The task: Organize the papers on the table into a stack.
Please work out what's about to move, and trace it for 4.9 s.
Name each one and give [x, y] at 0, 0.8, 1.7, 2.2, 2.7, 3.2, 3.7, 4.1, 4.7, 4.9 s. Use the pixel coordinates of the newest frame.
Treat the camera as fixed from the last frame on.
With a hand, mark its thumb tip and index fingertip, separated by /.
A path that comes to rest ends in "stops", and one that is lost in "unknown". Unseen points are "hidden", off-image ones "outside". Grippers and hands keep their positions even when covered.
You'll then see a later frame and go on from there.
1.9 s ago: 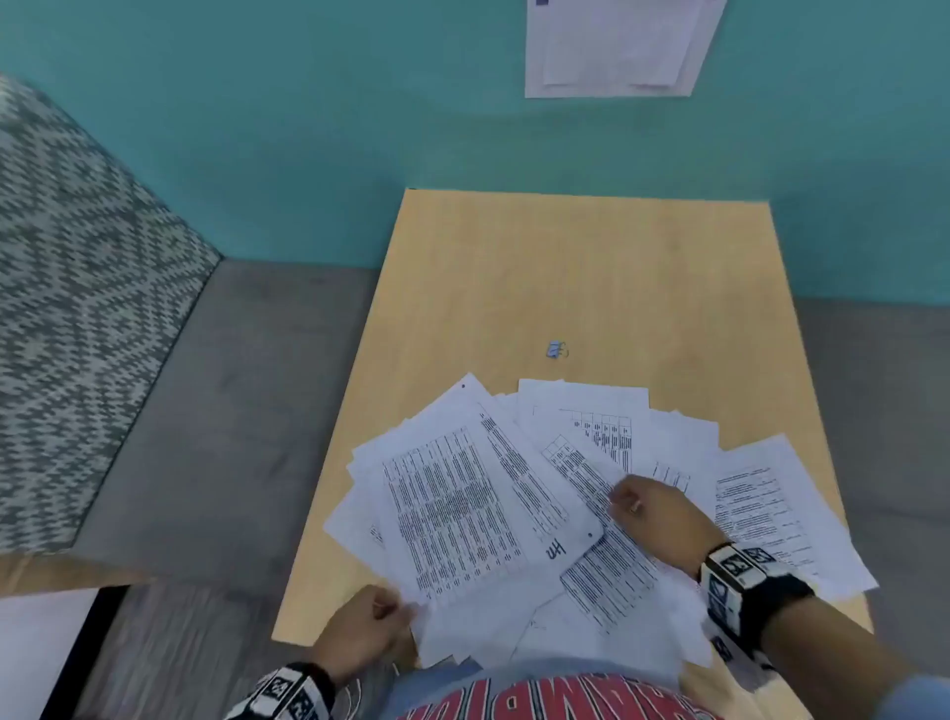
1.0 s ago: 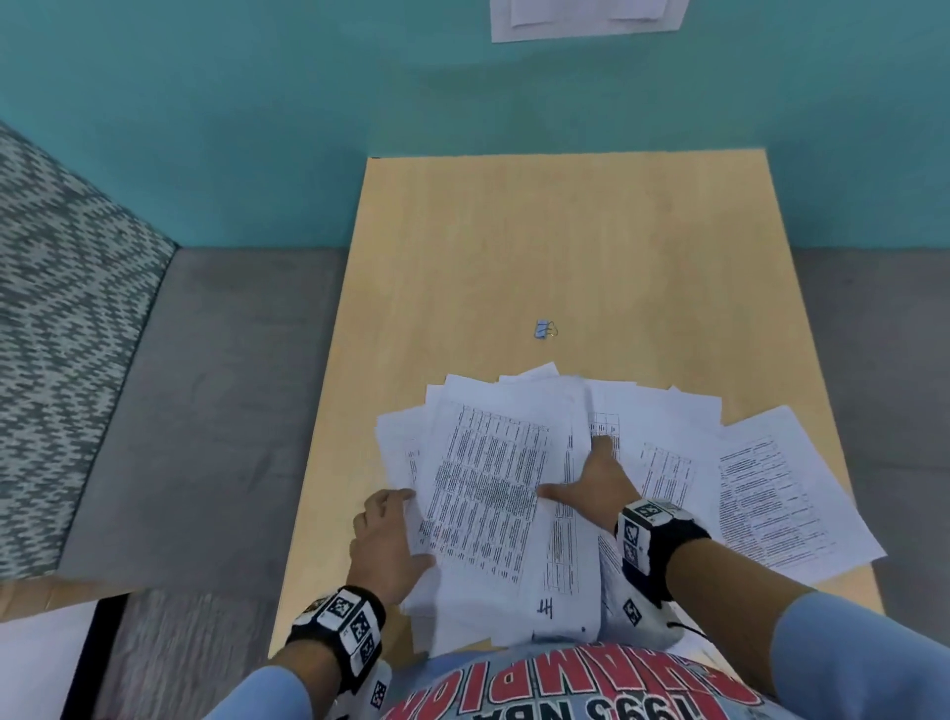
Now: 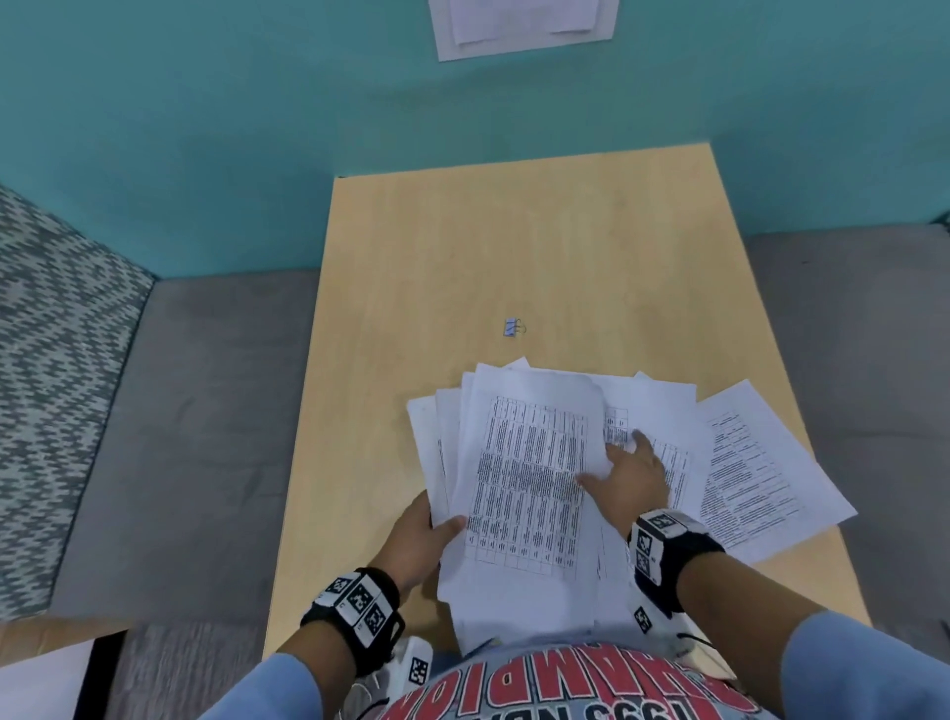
stack of printed papers: [527, 490] [521, 501] [520, 506] [539, 473] [562, 430] [557, 412] [576, 379] [579, 391] [577, 421] [590, 413]
left hand: [464, 513]/[462, 490] [476, 521]/[460, 507] [466, 521]/[461, 493] [460, 484]/[460, 438] [510, 449]/[499, 456] [493, 429]/[488, 406] [502, 409]/[487, 372] [509, 405]/[499, 377] [531, 426]/[518, 378] [535, 422]/[524, 383]
right hand: [577, 476]/[602, 449] [584, 495]/[597, 479] [587, 475]/[616, 447] [609, 480]/[599, 416] [627, 450]/[631, 441] [637, 412]/[639, 398] [676, 380]/[671, 363] [655, 386]/[656, 358] [641, 422]/[649, 389] [660, 414]/[667, 392]

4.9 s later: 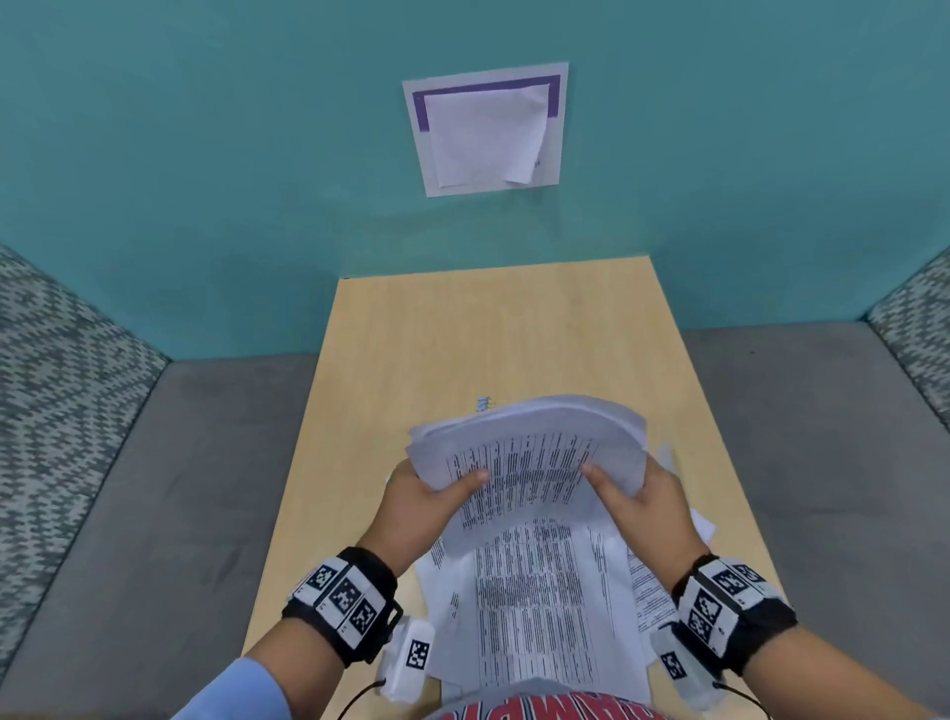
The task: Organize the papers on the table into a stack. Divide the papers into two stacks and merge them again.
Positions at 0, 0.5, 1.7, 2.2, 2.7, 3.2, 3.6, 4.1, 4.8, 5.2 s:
stack of printed papers: [528, 466] [534, 474] [530, 483] [535, 484] [539, 494] [530, 491] [556, 498] [535, 478] [506, 458] [461, 432]
pile of loose printed sheets: [537, 606] [537, 606] [537, 606] [537, 606] [537, 606] [537, 606] [537, 606] [537, 606] [537, 606] [550, 583]
left hand: [483, 473]/[474, 440] [506, 481]/[513, 427] [442, 506]/[435, 491] [446, 495]/[441, 486] [454, 490]/[461, 488] [467, 495]/[467, 472] [521, 511]/[523, 483] [496, 485]/[491, 488] [480, 476]/[466, 489] [437, 464]/[430, 454]
right hand: [586, 467]/[593, 450] [577, 486]/[568, 482] [631, 485]/[628, 481] [631, 488]/[631, 481] [628, 501]/[627, 473] [581, 476]/[584, 490] [576, 494]/[575, 492] [575, 485]/[592, 511] [718, 540]/[747, 596] [685, 537]/[729, 557]

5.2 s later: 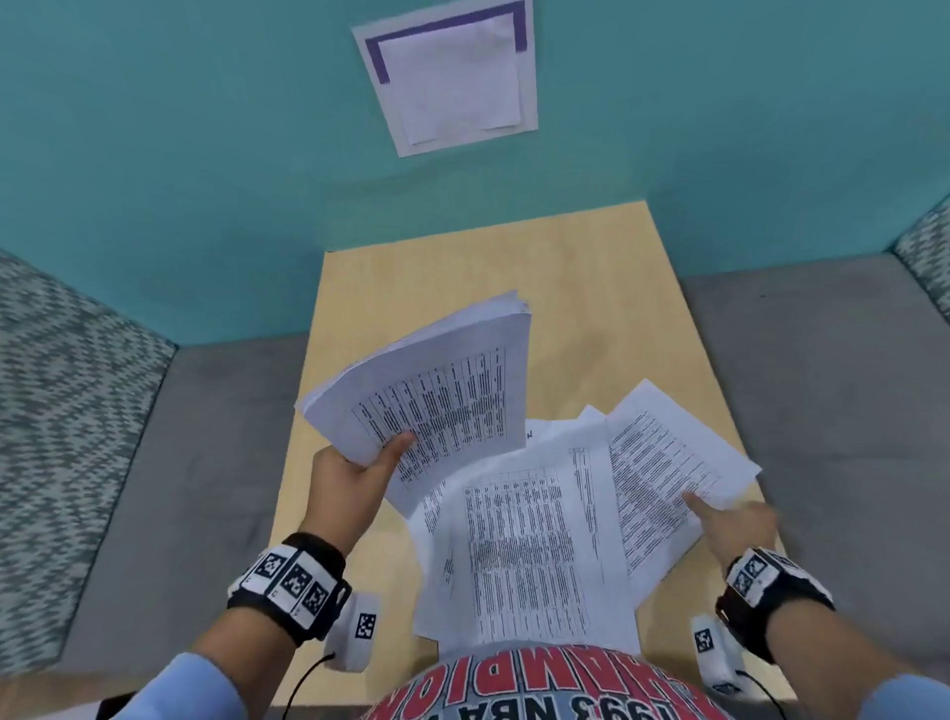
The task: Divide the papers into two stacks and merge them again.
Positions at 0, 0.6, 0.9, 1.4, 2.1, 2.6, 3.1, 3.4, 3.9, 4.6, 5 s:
stack of printed papers: [430, 404] [403, 432] [390, 436] [374, 438] [344, 440] [347, 450] [345, 452] [345, 455] [325, 475] [326, 493] [330, 550]
pile of loose printed sheets: [534, 546] [531, 547] [532, 545] [504, 543] [493, 533] [526, 519] [553, 512] [559, 515] [547, 518] [587, 478] [596, 477]
left hand: [408, 437]/[399, 428] [381, 472]/[371, 464] [370, 470]/[360, 462] [356, 473]/[347, 464] [332, 480]/[320, 469] [331, 486]/[319, 473] [330, 487]/[318, 470] [331, 490]/[322, 471] [312, 507]/[299, 498] [298, 494]/[289, 486] [298, 545]/[292, 531]
right hand: [679, 494]/[724, 512] [642, 502]/[717, 494] [659, 499]/[670, 499] [566, 473]/[623, 470] [558, 483]/[573, 476] [569, 490]/[617, 481] [648, 464]/[646, 440] [656, 466]/[664, 464] [601, 496]/[619, 478] [688, 489]/[688, 476] [713, 489]/[706, 499]

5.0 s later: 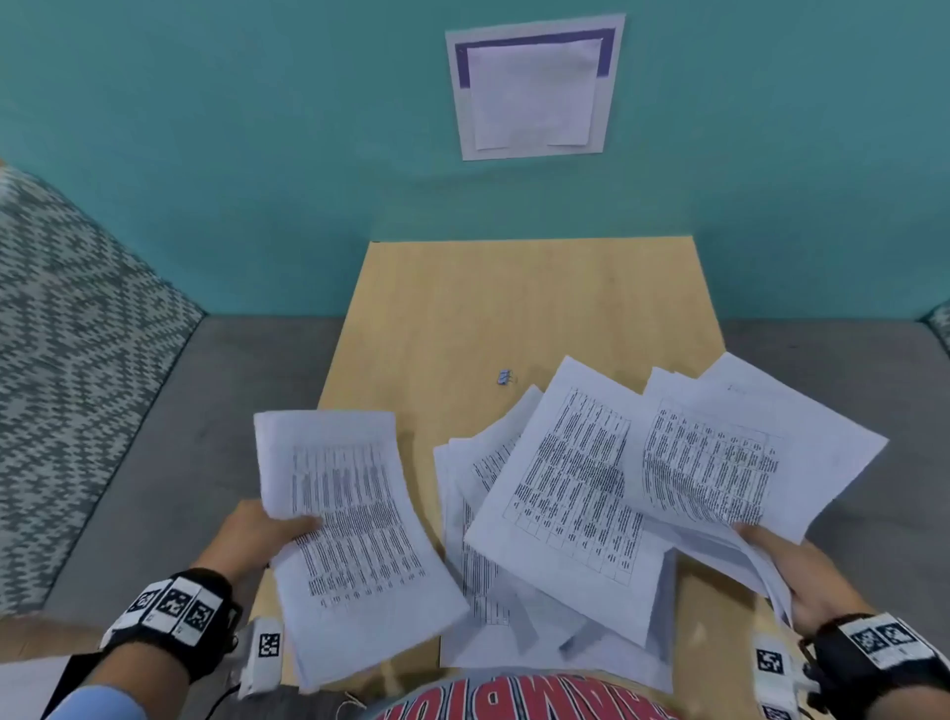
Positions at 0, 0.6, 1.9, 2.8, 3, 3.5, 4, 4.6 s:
stack of printed papers: [352, 531] [432, 548] [402, 503] [563, 449] [568, 440] [564, 455] [556, 460] [562, 448]
pile of loose printed sheets: [623, 497] [618, 524] [601, 458] [565, 569] stops
left hand: [322, 522]/[317, 507] [414, 539]/[409, 529] [397, 473]/[392, 460] [483, 470]/[483, 447] [477, 460]/[476, 434] [482, 457]/[478, 430] [477, 458]/[471, 445] [469, 435]/[463, 412]
right hand: [741, 526]/[732, 535] [682, 526]/[685, 516] [648, 505]/[641, 470] [603, 477]/[626, 495] [617, 470]/[626, 455] [622, 470]/[639, 489] [614, 467]/[616, 451] [629, 446]/[635, 423]

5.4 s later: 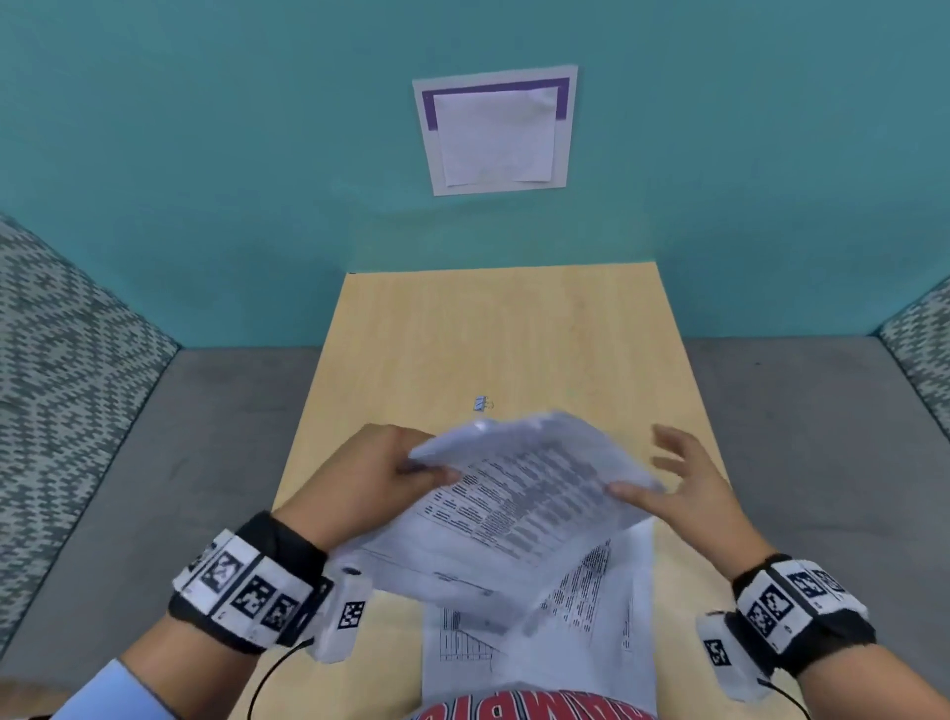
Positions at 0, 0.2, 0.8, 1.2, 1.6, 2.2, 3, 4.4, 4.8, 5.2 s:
stack of printed papers: [508, 512] [535, 465] [533, 511] [532, 507] [538, 512] [530, 492] [544, 511] [534, 495] [529, 499] [513, 488]
left hand: [460, 476]/[419, 491] [427, 451]/[431, 454] [445, 521]/[440, 529] [432, 515]/[440, 515] [433, 519]/[440, 513] [425, 499]/[426, 491] [512, 496]/[536, 484] [506, 507]/[497, 475] [466, 448]/[486, 458] [484, 491]/[482, 465]
right hand: [608, 491]/[634, 438] [626, 509]/[609, 481] [617, 525]/[612, 520] [627, 523]/[614, 512] [634, 515]/[628, 511] [639, 503]/[640, 492] [548, 520]/[527, 513] [563, 500]/[564, 498] [565, 503]/[568, 481] [540, 485]/[547, 488]

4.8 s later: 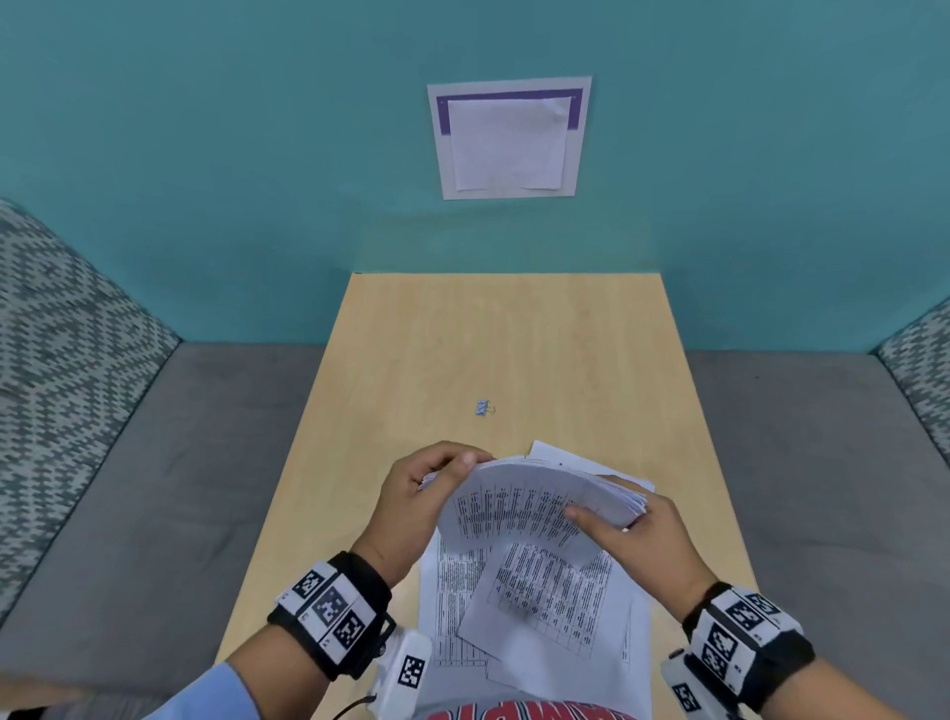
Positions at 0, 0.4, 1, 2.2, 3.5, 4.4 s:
stack of printed papers: [531, 505] [515, 493] [509, 482] [317, 497] [252, 546] [261, 552]
pile of loose printed sheets: [537, 609] [537, 609] [537, 609] [535, 577] [475, 584] [481, 591]
left hand: [471, 451]/[490, 462] [486, 496]/[484, 469] [461, 493]/[460, 478] [281, 487]/[281, 483] [214, 542]/[213, 535] [222, 546]/[222, 544]
right hand: [566, 509]/[570, 487] [543, 491]/[548, 494] [540, 478]/[547, 481] [604, 556]/[604, 545] [524, 561]/[529, 545] [525, 569]/[533, 555]

